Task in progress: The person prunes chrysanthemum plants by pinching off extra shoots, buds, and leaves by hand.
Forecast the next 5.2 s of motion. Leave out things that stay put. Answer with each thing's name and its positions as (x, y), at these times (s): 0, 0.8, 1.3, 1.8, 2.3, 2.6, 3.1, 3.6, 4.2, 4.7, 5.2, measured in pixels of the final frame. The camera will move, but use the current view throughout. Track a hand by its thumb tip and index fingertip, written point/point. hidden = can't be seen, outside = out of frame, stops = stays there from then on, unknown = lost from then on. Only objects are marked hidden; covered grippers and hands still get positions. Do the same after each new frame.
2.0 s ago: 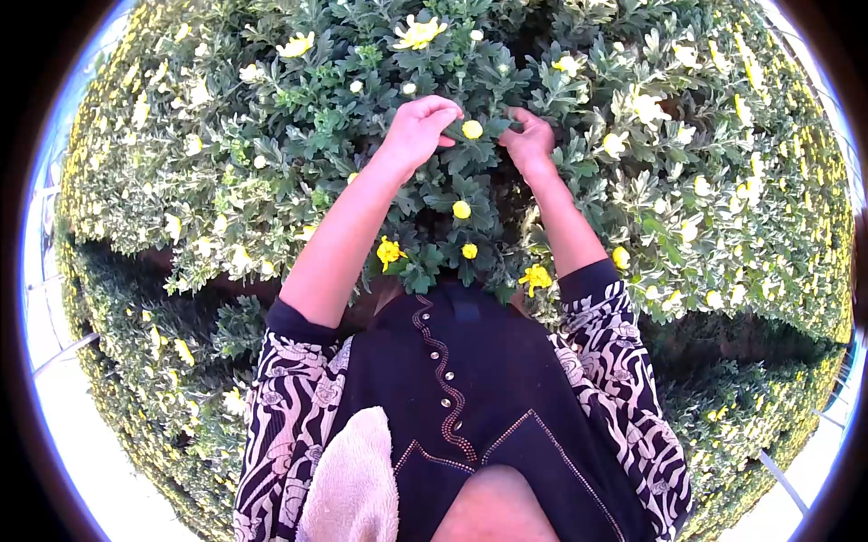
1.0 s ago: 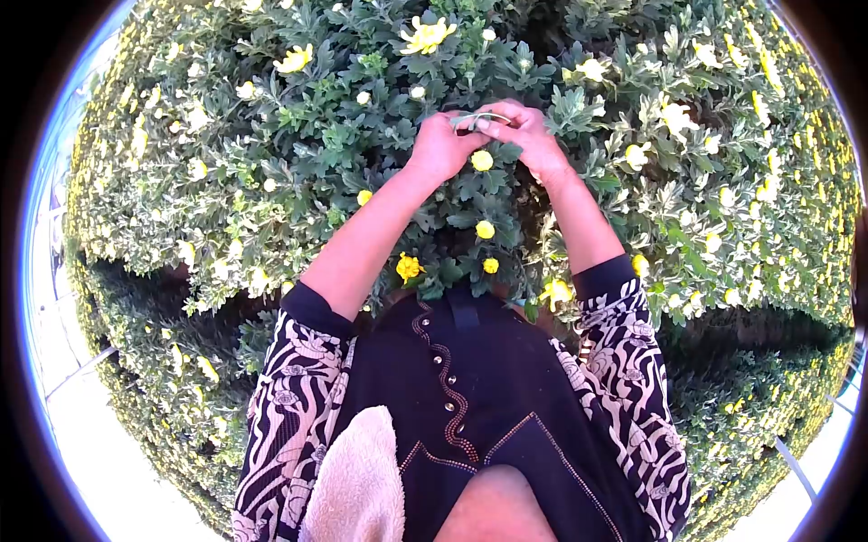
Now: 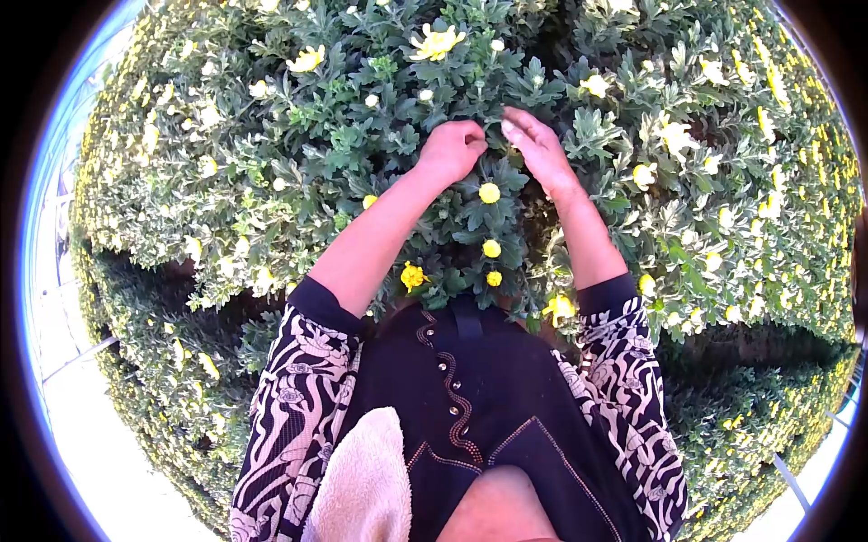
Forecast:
leafy chrysanthemum shoot: hidden hidden hidden hidden hidden hidden hidden (536, 55) (527, 40) (540, 47) (535, 51)
left hand: (482, 146)/(479, 141) (484, 106)/(486, 86) (495, 95)/(495, 84) (446, 107)/(440, 96) (436, 123)/(427, 110) (419, 72)/(412, 67) (398, 79)/(394, 75) (417, 93)/(411, 72) (474, 57)/(466, 37) (467, 44)/(464, 44) (450, 70)/(446, 67)
right hand: (505, 125)/(502, 111) (495, 107)/(496, 92) (509, 102)/(509, 87) (509, 124)/(500, 111) (435, 82)/(437, 68) (428, 91)/(426, 79) (482, 84)/(489, 89) (493, 49)/(506, 40) (488, 31)/(492, 29) (500, 40)/(504, 34) (491, 42)/(500, 41)

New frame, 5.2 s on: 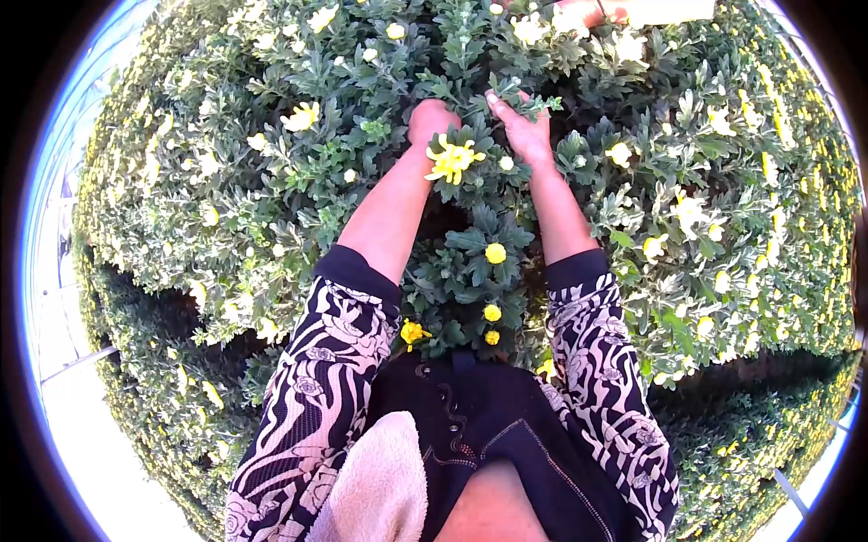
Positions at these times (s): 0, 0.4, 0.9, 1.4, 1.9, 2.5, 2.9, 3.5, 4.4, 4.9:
thin stem with small bud: hidden hidden hidden (381, 162) (230, 280) (254, 335) hidden hidden hidden hidden
leafy chrysanthemum shoot: (537, 104) (540, 116) hidden hidden hidden (484, 423) hidden hidden hidden hidden
left hand: (450, 121)/(446, 116) (463, 115)/(466, 113) (479, 122)/(479, 124) (391, 160)/(399, 162) (223, 276)/(228, 270) (251, 327)/(259, 330) (331, 335)/(344, 320) (436, 257)/(426, 239) (429, 277)/(437, 274) (423, 284)/(430, 279)
right hand: (493, 96)/(502, 92) (499, 112)/(511, 89) (491, 144)/(493, 126) (534, 214)/(535, 210) (532, 246)/(535, 241) (461, 415)/(477, 414) (467, 306)/(476, 284) (442, 257)/(441, 252) (442, 278)/(445, 250) (483, 282)/(492, 257)

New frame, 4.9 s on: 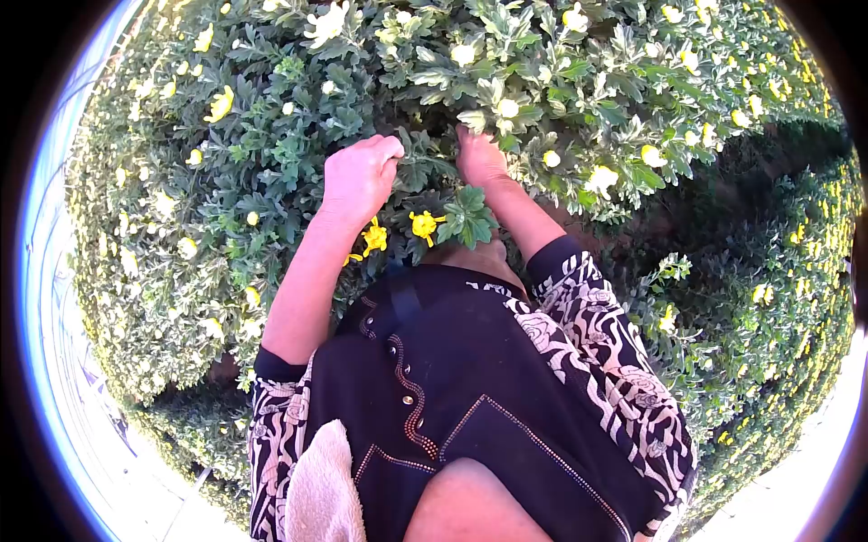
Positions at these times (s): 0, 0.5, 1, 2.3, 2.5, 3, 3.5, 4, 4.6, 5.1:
small green sprig: hidden hidden hidden hidden hidden hidden hidden (322, 139) (344, 102) (295, 105)
green leafy shoot with bud: hidden hidden hidden hidden hidden hidden (281, 159) (274, 172) (253, 171) (237, 171)
left hand: (392, 161)/(395, 152) (262, 216)/(268, 202) (356, 314)/(362, 309) (323, 220)/(323, 212) (293, 226)/(291, 221) (276, 196)/(285, 177) (291, 164)/(285, 162) (286, 168)/(286, 164) (314, 201)/(316, 181) (248, 163)/(241, 158)
right hand: (465, 158)/(459, 131) (516, 256)/(520, 252) (500, 257)/(503, 240) (344, 200)/(328, 179) (360, 212)/(338, 202) (319, 127)/(316, 109) (304, 147)/(307, 146) (310, 162)/(301, 151) (316, 121)/(323, 105) (282, 125)/(279, 124)

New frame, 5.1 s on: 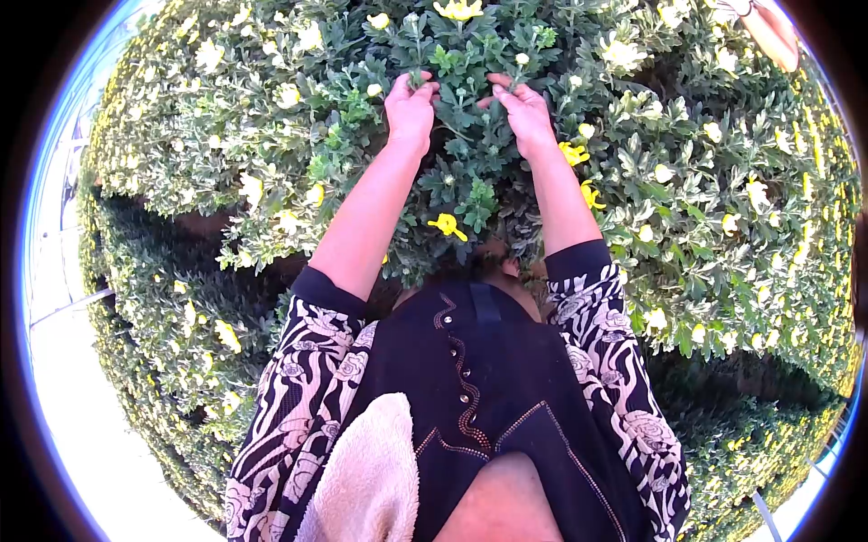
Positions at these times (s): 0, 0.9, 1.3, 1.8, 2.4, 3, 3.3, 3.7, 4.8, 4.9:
small green sprig: (517, 84) (489, 96) (477, 102) hidden hidden hidden hidden hidden hidden hidden
green leafy shoot with bud: (416, 80) (425, 87) (394, 98) (332, 124) hidden hidden hidden hidden hidden hidden
small leafy shoot tip: hidden hidden hidden hidden hidden hidden (480, 73) (471, 74) (476, 70) (459, 75)
left hand: (433, 84)/(431, 73) (439, 82)/(439, 80) (443, 102)/(446, 104) (321, 166)/(329, 168) (256, 299)/(256, 286) (355, 184)/(370, 159) (443, 67)/(449, 52) (473, 93)/(468, 83) (470, 83)/(473, 78) (455, 88)/(462, 88)
right hand: (495, 87)/(487, 82) (478, 101)/(482, 92) (459, 112)/(466, 100) (506, 333)/(518, 315) (536, 76)/(549, 62) (524, 84)/(522, 85) (506, 92)/(499, 74) (491, 87)/(490, 83) (543, 67)/(545, 61) (543, 102)/(537, 92)

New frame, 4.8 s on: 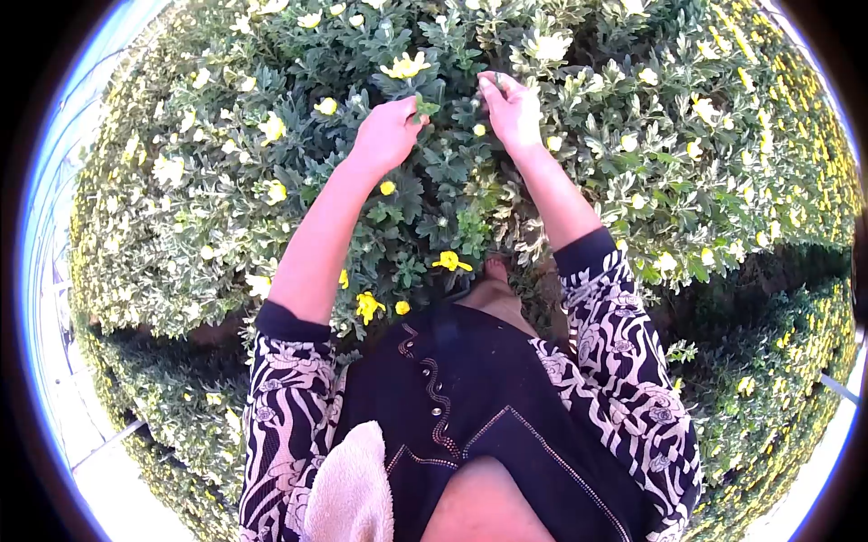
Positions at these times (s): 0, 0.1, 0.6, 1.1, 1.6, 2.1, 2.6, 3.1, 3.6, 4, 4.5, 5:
left hand: (424, 122)/(425, 116) (419, 132)/(424, 130) (532, 527)/(524, 509) outside/(559, 541) (582, 522)/(575, 508) (575, 527)/(574, 521) (553, 529)/(558, 516) (551, 510)/(552, 495) outside/(565, 521) outside (620, 400)/(605, 401) (694, 325)/(679, 316)
right hand: (481, 83)/(481, 77) (497, 118)/(489, 110) (518, 320)/(505, 276) (545, 444)/(539, 430) (491, 502)/(487, 491) outside outside/(333, 541) outside outside outside (571, 513)/(584, 489) (673, 439)/(695, 412)

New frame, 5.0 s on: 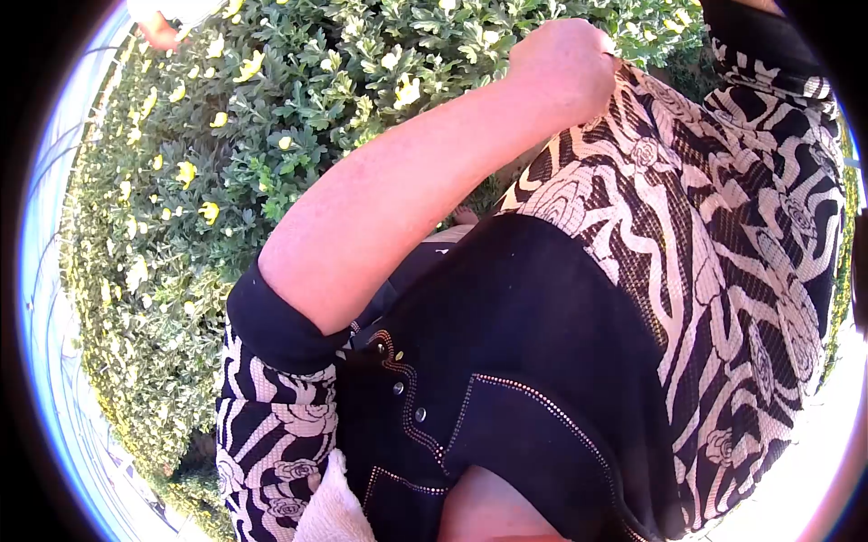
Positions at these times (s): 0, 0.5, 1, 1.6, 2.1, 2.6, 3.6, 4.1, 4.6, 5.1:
left hand: (598, 59)/(581, 67) (559, 293)/(560, 294) (639, 200)/(623, 218) (430, 201)/(440, 204) (340, 205)/(352, 199) (349, 248)/(359, 242) (361, 235)/(370, 231) (358, 249)/(367, 246) (363, 242)/(370, 237) (361, 261)/(368, 258)
right hand: (484, 1)/outside (443, 5)/outside outside (583, 103)/(596, 115) (562, 69)/(566, 67) (567, 72)/(567, 69) (558, 50)/(575, 58) (561, 50)/(562, 46) (567, 59)/(561, 56) (590, 62)/(586, 58)

